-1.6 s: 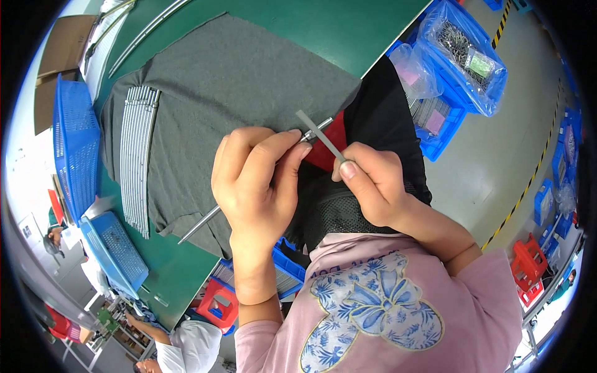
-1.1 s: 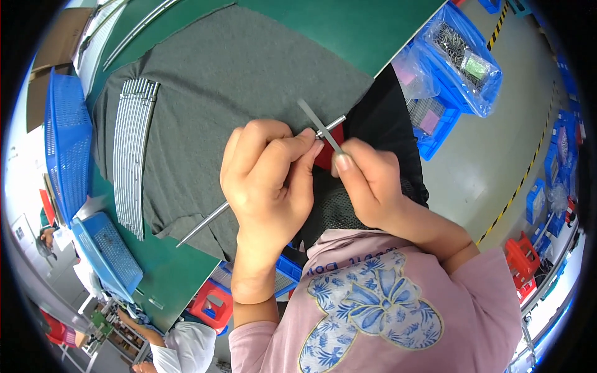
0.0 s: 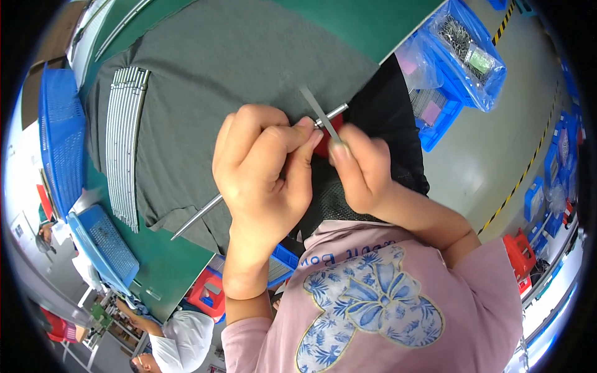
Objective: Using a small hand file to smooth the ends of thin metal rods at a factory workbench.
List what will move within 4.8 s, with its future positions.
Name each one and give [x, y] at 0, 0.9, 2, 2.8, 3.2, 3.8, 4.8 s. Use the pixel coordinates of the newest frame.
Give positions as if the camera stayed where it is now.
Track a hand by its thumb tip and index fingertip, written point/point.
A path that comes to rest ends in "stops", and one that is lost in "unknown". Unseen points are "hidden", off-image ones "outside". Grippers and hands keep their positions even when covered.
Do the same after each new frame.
small flat hand file: [324, 118] [333, 138] [344, 143] [313, 106] [340, 143] [340, 143] [307, 102]
right hand: [328, 150]/[332, 155] [329, 155]/[341, 160] [342, 161]/[349, 164] [325, 144]/[330, 142] [332, 161]/[341, 160] [335, 158]/[343, 157] [321, 134]/[332, 139]

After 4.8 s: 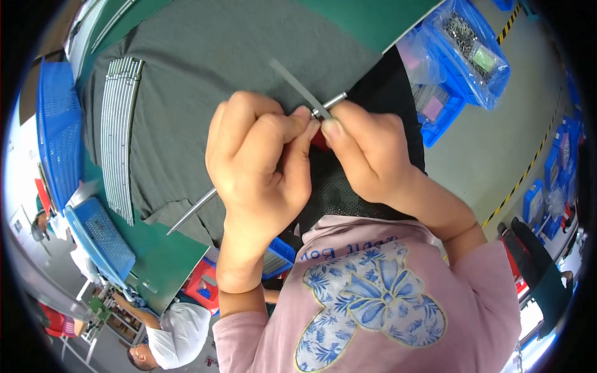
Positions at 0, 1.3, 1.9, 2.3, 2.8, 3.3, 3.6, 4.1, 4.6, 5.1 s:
small flat hand file: [306, 93] [397, 59] [401, 66] [419, 54] [370, 116] [385, 101] [351, 126] [338, 118] [333, 116] [327, 114]
left hand: [304, 120]/[296, 130] [298, 117]/[289, 114] [302, 119]/[293, 118] [302, 121]/[296, 117] [303, 120]/[299, 113] [303, 120]/[299, 114] [306, 118]/[303, 112] [307, 120]/[303, 113] [304, 117]/[300, 122] [305, 118]/[297, 123]
right hand: [320, 127]/[331, 132] [371, 89]/[373, 79] [342, 106]/[357, 100] [378, 80]/[395, 62] [385, 158]/[372, 110] [407, 146]/[386, 101] [375, 173]/[352, 123] [377, 167]/[343, 122] [373, 167]/[339, 121] [370, 168]/[334, 120]

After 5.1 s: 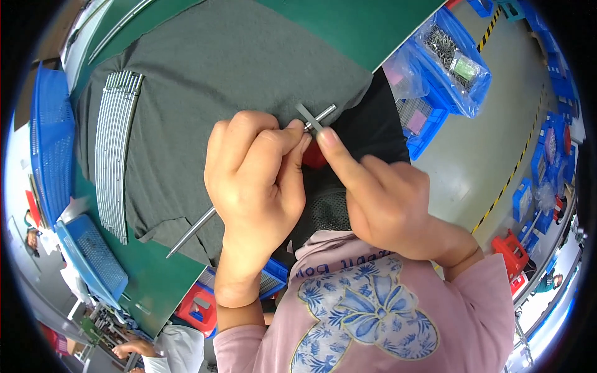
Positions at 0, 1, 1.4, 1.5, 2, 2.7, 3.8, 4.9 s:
small flat hand file: [320, 130] [371, 42] [391, 66] [396, 59] [426, 55] outside outside [386, 15]
thin metal rod with collar: [249, 179] [247, 182] [232, 202] [211, 204] [173, 18] [143, 28] stops
bunch of thin metal rods: hidden hidden [50, 150] [50, 150] [50, 150] [50, 150] [50, 150] [70, 135]
left hand: [300, 134]/[294, 139] [292, 144]/[285, 142] [311, 147]/[298, 138] [310, 132]/[299, 130] outside [173, 213]/[191, 230] [124, 246]/[118, 254] [90, 131]/[84, 100]
right hand: [362, 180]/[328, 135] [347, 80]/[367, 30] [379, 89]/[378, 63] [385, 80]/[385, 54] [414, 75]/[413, 55] outside [363, 4]/outside [374, 32]/[371, 21]

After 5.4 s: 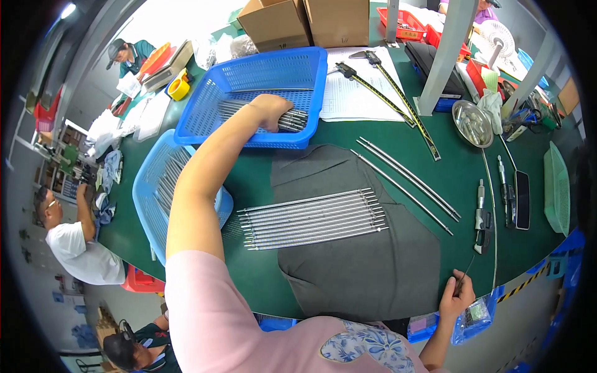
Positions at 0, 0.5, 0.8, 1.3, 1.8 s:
small flat hand file: [463, 276] [463, 274] [462, 274] [440, 272] [434, 277]
bunch of thin metal rods: [263, 113] [264, 114] [264, 113] [252, 99] [178, 75]
left hand: [273, 131]/[283, 114] [267, 128]/[282, 113] [268, 128]/[277, 118] [264, 101]/[273, 91] [152, 63]/[139, 64]
right hand: [453, 277]/[456, 271] [452, 278]/[455, 272] [451, 277]/[454, 271] [438, 278]/[446, 268] [447, 250]/[467, 211]

